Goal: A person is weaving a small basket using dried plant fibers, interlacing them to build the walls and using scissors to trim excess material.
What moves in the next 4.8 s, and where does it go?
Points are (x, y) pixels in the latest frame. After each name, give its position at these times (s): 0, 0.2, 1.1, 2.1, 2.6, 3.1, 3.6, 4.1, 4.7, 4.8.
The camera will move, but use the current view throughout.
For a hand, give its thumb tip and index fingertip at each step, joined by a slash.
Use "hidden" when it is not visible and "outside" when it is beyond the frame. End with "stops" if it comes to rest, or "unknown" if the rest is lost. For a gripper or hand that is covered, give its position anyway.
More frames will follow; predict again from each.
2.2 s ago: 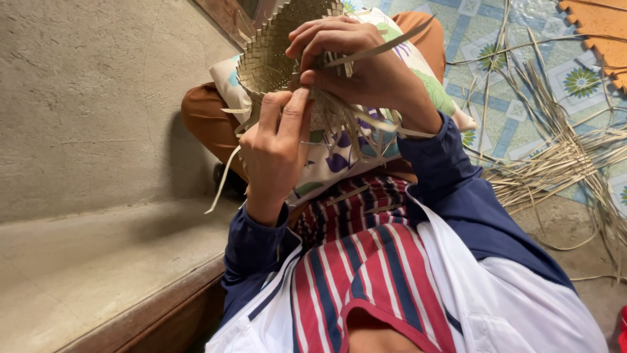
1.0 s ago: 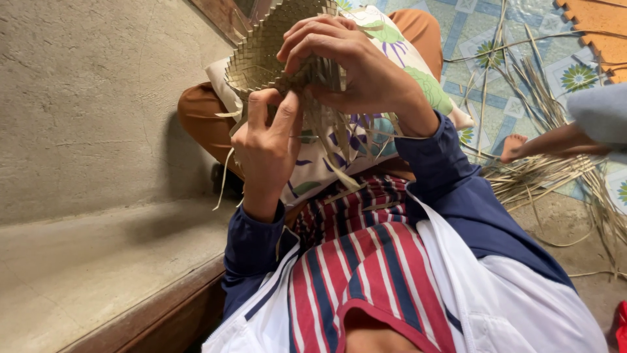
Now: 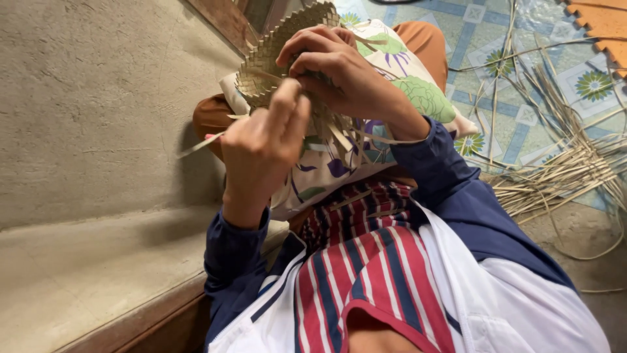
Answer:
small woven basket: (289, 61) (292, 60) (296, 62) (292, 69) (291, 68) (291, 70) (292, 72) (296, 70) (299, 73) (301, 71)
thin pink-handled weaving tool: (212, 137) (213, 124) (216, 145) (234, 149) (241, 150) (238, 159) hidden hidden (256, 155) (257, 161)
left hand: (295, 101)/(300, 103) (282, 86)/(291, 83) (289, 85)/(276, 91) (293, 97)/(287, 107) (292, 103)/(290, 103) (297, 108)/(288, 111) (291, 96)/(284, 104) (290, 98)/(285, 108) (298, 123)/(308, 127) (298, 139)/(308, 143)
right hand: (291, 78)/(293, 82) (298, 75)/(294, 81) (300, 77)/(290, 55) (305, 85)/(292, 59) (308, 92)/(289, 58) (301, 82)/(302, 50) (310, 78)/(296, 54) (312, 92)/(298, 55) (320, 74)/(302, 56) (320, 73)/(303, 55)

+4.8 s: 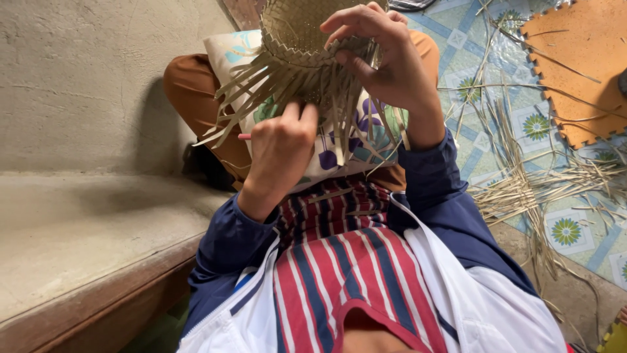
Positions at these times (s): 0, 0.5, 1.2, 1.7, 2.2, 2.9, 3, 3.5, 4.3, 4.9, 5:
small woven basket: (315, 49) (317, 47) (316, 43) (304, 48) (308, 60) (369, 68) (386, 71) (395, 62) (423, 53) (356, 31) (361, 31)
thin pink-handled weaving tool: (246, 136) hidden hidden (202, 164) (257, 151) (302, 142) (314, 148) hidden hidden hidden hidden
left hand: (294, 121)/(305, 128) (318, 104)/(315, 100) (302, 126)/(303, 123) (300, 184)/(300, 181) (237, 76)/(236, 54) (368, 135)/(360, 140) (375, 148)/(371, 151) (362, 196)/(357, 189) (307, 192)/(311, 176) (298, 195)/(303, 166) (298, 200)/(304, 169)
right hand: (336, 56)/(327, 32) (334, 56)/(324, 33) (330, 50)/(325, 31) (314, 63)/(317, 58) (352, 78)/(339, 69) (412, 104)/(425, 79) (394, 114)/(408, 97) (392, 115)/(397, 113) (485, 85)/(498, 65) (390, 90)/(394, 58) (394, 93)/(393, 56)

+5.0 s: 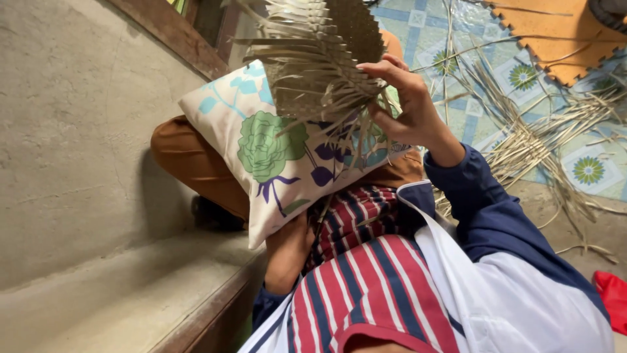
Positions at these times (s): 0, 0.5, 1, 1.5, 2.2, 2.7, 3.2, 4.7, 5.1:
small woven basket: (323, 57) (326, 48) (322, 45) (297, 71) (258, 113) (264, 111) (260, 143) (299, 133) (298, 130)
black-handled scissors: hidden (305, 230) (297, 241) (263, 238) (243, 134) (208, 132) (177, 177) (287, 120) (290, 67)
left hand: (313, 225)/(310, 193) (303, 246)/(303, 217) (286, 275)/(289, 239) (281, 258)/(255, 209) (256, 163)/(221, 134) (247, 146)/(212, 139) (226, 204)/(203, 169) (292, 125)/(284, 82) (307, 100)/(282, 62)
right hand: (372, 103)/(360, 71) (367, 88)/(362, 63) (370, 77)/(364, 56) (360, 80)/(335, 91) (309, 120)/(299, 109) (349, 43)/(345, 44) (328, 30)/(325, 29) (356, 145)/(364, 126) (315, 114)/(319, 103)

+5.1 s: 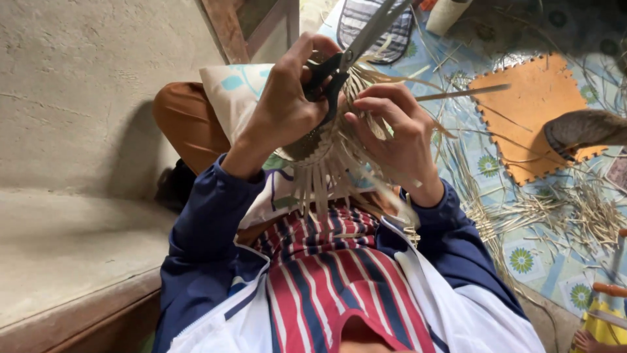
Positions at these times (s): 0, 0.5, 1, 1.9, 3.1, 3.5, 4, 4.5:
small woven basket: (328, 123) (345, 107) (339, 89) (335, 97) (374, 93) (378, 91) (377, 88) (379, 94)
black-handled scissors: (343, 67) (359, 54) (292, 136) (266, 135) (227, 90) (301, 162) (315, 156) (322, 152)
left hand: (344, 100)/(340, 59) (344, 81)/(348, 28) (307, 134)/(305, 96) (293, 149)/(286, 109) (239, 118)/(230, 95) (282, 180)/(287, 144) (300, 185)/(303, 139) (307, 179)/(308, 138)
right hand: (347, 114)/(355, 106) (387, 67)/(392, 68) (365, 109)/(364, 98) (329, 133)/(320, 130) (381, 92)/(368, 75) (376, 91)/(366, 84) (370, 93)/(367, 80) (377, 96)/(374, 86)

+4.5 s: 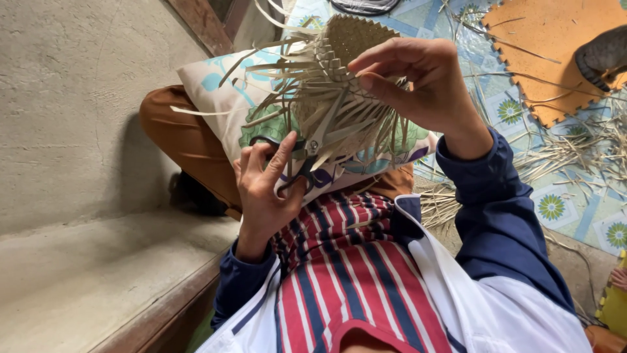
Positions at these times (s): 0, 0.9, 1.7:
small woven basket: (361, 78) (347, 69) (346, 73)
black-handled scissors: (312, 147) (287, 144) (289, 167)
left hand: (301, 177)/(292, 136) (256, 173)/(268, 128) (264, 203)/(279, 154)
right hand: (358, 81)/(354, 69) (356, 87)/(341, 96) (352, 98)/(338, 98)

